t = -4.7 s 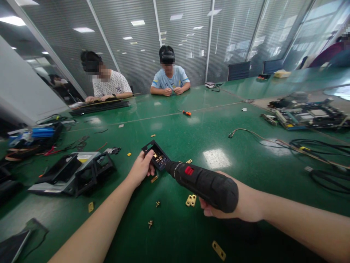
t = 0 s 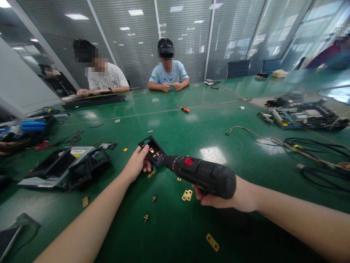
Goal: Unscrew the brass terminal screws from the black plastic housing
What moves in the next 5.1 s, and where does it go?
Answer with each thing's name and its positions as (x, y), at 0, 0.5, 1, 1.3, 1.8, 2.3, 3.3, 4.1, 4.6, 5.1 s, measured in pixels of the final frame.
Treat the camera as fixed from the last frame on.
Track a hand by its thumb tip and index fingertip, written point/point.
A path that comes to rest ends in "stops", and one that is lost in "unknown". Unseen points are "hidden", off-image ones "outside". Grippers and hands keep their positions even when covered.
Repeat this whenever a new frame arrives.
right hand: (200, 206)/(185, 184) (200, 209)/(192, 193) (200, 209)/(190, 190) (200, 209)/(190, 191) (200, 209)/(189, 192) (200, 210)/(190, 193) (200, 210)/(190, 192) (200, 210)/(192, 196) (202, 210)/(200, 201) (201, 210)/(200, 201)

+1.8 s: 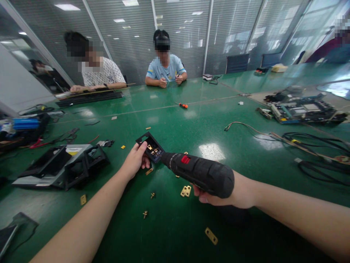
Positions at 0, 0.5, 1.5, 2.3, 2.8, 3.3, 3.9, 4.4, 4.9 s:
right hand: (199, 205)/(187, 188) (198, 206)/(188, 189) (198, 205)/(189, 188) (199, 206)/(191, 192) (200, 205)/(198, 197) (199, 206)/(198, 197) (198, 210)/(202, 199) (198, 212)/(200, 198) (200, 208)/(201, 199)

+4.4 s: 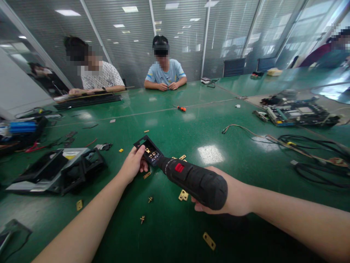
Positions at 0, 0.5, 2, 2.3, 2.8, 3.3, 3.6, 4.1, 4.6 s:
right hand: (196, 217)/(198, 203) (197, 213)/(199, 203) (199, 218)/(179, 189) (198, 223)/(181, 192) (199, 223)/(188, 201) (201, 224)/(184, 194) (200, 223)/(185, 194) (199, 223)/(178, 188) (198, 225)/(177, 193)

